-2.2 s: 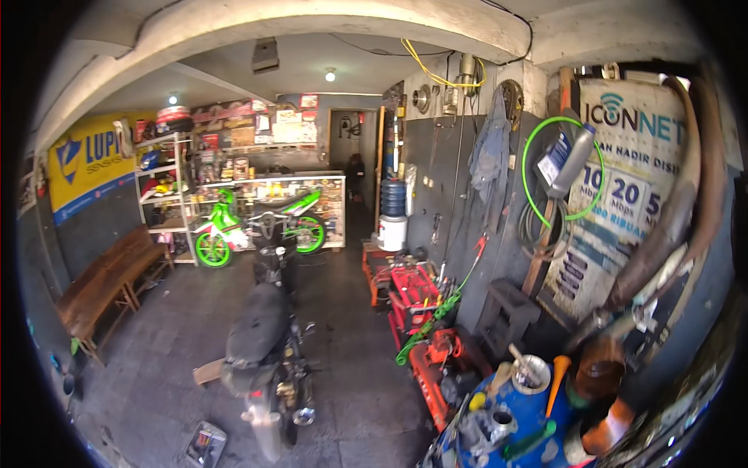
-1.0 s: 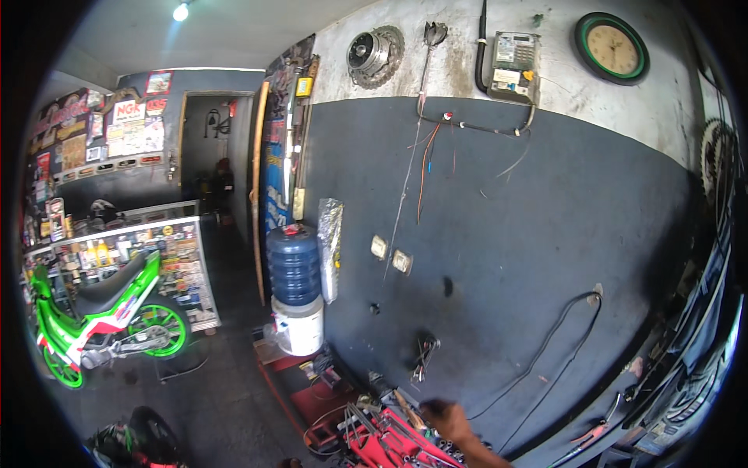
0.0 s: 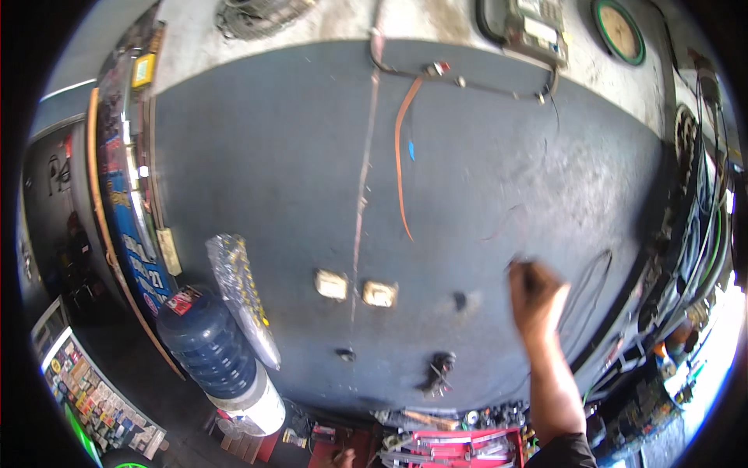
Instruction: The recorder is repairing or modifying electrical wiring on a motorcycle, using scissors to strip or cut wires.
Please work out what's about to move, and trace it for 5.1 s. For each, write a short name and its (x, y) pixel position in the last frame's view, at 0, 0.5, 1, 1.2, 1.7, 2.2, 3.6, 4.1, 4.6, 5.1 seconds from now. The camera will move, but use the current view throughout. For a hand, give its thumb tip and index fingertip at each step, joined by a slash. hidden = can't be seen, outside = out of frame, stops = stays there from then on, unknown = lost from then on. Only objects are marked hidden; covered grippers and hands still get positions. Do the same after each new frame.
black electrical tape roll: (529, 278) (445, 436) (460, 367) (474, 398) outside outside hidden hidden hidden hidden
scissors with black and red handles: (439, 377) (439, 377) (445, 368) (469, 445) outside outside hidden hidden hidden hidden
thin red wire piece: (325, 458) (325, 458) (346, 439) (399, 462) outside outside hidden hidden hidden hidden
left hand: (349, 452)/(347, 454) (316, 448)/(326, 461) (332, 428)/(332, 439) (349, 353)/(340, 354) (361, 382)/(361, 389) (606, 463)/outside unknown
right hand: (502, 275)/(507, 280) (432, 434)/(440, 428) (449, 369)/(460, 365) (460, 401)/(470, 397) outside outside unknown

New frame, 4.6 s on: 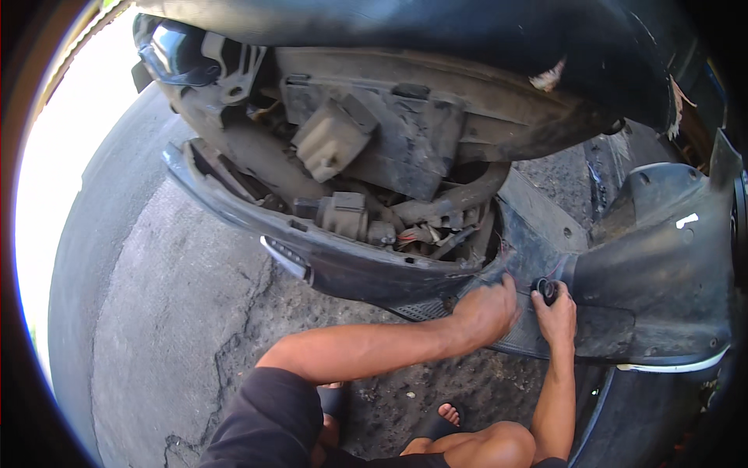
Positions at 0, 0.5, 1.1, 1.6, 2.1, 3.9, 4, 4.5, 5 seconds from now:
scissors with black and red handles: (577, 387) (561, 325) stops
thin red wire piece: (510, 260) hidden hidden hidden hidden hidden hidden (529, 283) (529, 283)
dark scooter side panel: (356, 269) (353, 275) (316, 325) (290, 326) (292, 310) (296, 302) (301, 302) (391, 286) (338, 300)
CDI box in rubber sleeve: (342, 216) (342, 216) (342, 216) (369, 259) (455, 172) (501, 198) (516, 204) (314, 249) (318, 317)
left hand: (517, 311)/(504, 302) (298, 247)/(271, 234) (284, 364)/(247, 334) (302, 380)/(283, 360) (304, 360)/(293, 347) (300, 345)/(283, 324) (287, 328)/(262, 322) (295, 294)/(254, 255) (306, 314)/(247, 273)
right hand: (542, 293)/(561, 284) (460, 293)/(461, 262) (493, 266)/(489, 252) (384, 263)/(389, 220) (438, 192)/(482, 158) (502, 228)/(543, 178) (533, 229)/(560, 184) (305, 328)/(324, 277) (464, 231)/(461, 228)

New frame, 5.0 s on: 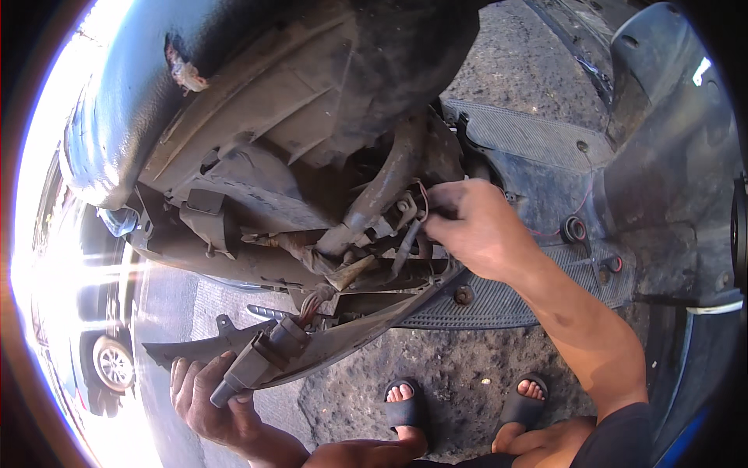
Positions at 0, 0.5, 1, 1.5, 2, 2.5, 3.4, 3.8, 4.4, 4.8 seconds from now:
dark scooter side panel: (321, 345) (312, 358) (319, 351) (328, 355) (329, 358) (332, 354) (250, 356) (253, 341) stops
left hand: (249, 384)/(222, 357) (256, 390)/(231, 361) (256, 377)/(235, 350) (249, 392)/(220, 372) (253, 405)/(223, 378) (255, 400)/(232, 379) (267, 395)/(246, 373) (263, 385)/(246, 360) (259, 391)/(244, 366) (270, 388)/(250, 363)
right hand: (424, 219)/(425, 215) (394, 234)/(404, 221) (428, 229)/(433, 220) (423, 232)/(399, 233) (430, 227)/(409, 231) (424, 213)/(406, 230) (419, 236)/(420, 227) (424, 232)/(426, 234) (422, 235)/(398, 242) (420, 236)/(402, 239)

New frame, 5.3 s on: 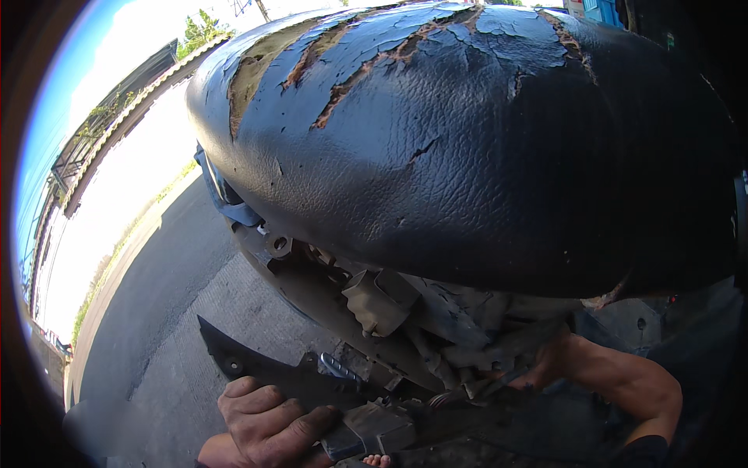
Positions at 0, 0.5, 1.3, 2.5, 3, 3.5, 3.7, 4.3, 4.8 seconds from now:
dark scooter side panel: (310, 388) (308, 382) (312, 392) (374, 409) (372, 409) (328, 378) (337, 377) (336, 386) (396, 394)
sleeved cable with connector: hidden hidden hidden hidden hidden hidden hidden (474, 380) (521, 381)
left hand: (345, 442)/(332, 408) (345, 420)/(320, 402) (334, 428)/(290, 403) (307, 412)/(283, 374) (343, 421)/(303, 394) (355, 424)/(320, 400) (347, 419)/(309, 392) (361, 437)/(309, 403) (351, 379)/(317, 363)
right hand: (498, 378)/(490, 365) (495, 385)/(481, 368) (548, 354)/(544, 346) (486, 370)/(478, 366) (500, 367)/(501, 357) (511, 367)/(512, 356) (517, 363)/(517, 347) (497, 362)/(495, 358) (527, 391)/(539, 385)

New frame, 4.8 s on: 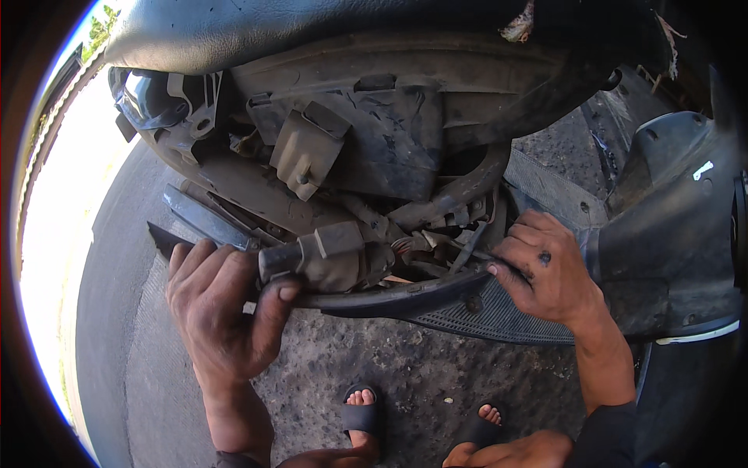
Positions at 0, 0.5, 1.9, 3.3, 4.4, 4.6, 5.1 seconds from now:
sleeved cable with connector: (485, 256) (500, 269) (515, 303) (516, 308) (472, 268) (479, 270) (496, 274)
left hand: (301, 277)/(261, 276) (482, 327)/(481, 312) (492, 287)/(513, 274) (495, 285)/(509, 277) (470, 285)/(462, 270) (484, 275)/(474, 252) (483, 269)/(484, 250)
right hand: (494, 267)/(505, 257) (496, 274)/(502, 255) (515, 320)/(527, 301) (503, 322)/(525, 297) (478, 287)/(492, 278) (484, 287)/(499, 281) (575, 291)/(588, 281)

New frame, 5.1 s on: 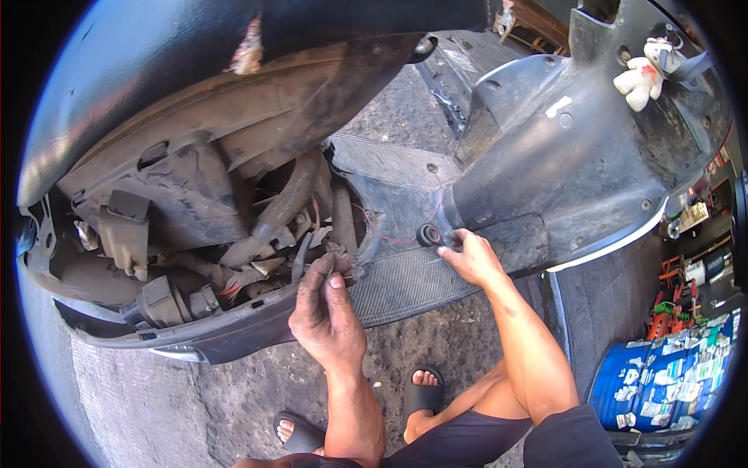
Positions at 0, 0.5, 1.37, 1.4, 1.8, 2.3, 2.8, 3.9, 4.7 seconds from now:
scissors with black and red handles: (453, 247) (452, 258) (386, 302) (387, 301) (363, 298) (359, 294) (430, 293) (411, 273) (395, 272)
sleeved cable with connector: (348, 274) (370, 274) (350, 264) (352, 263) (371, 272) (379, 278) (374, 293) (365, 273) (348, 274)
left hand: (333, 274)/(328, 255) (345, 280)/(344, 263) (345, 319)/(339, 257) (353, 314)/(341, 257) (353, 280)/(350, 257) (346, 280)/(340, 255) (352, 285)/(345, 259) (350, 271)/(344, 254) (349, 281)/(359, 275)
right hand: (447, 249)/(457, 235) (445, 257)/(458, 251) (416, 292)/(407, 291) (413, 295)/(402, 295) (393, 318)/(414, 288) (392, 323)/(397, 279) (426, 344)/(444, 309) (417, 308)/(433, 293) (414, 299)/(415, 266)

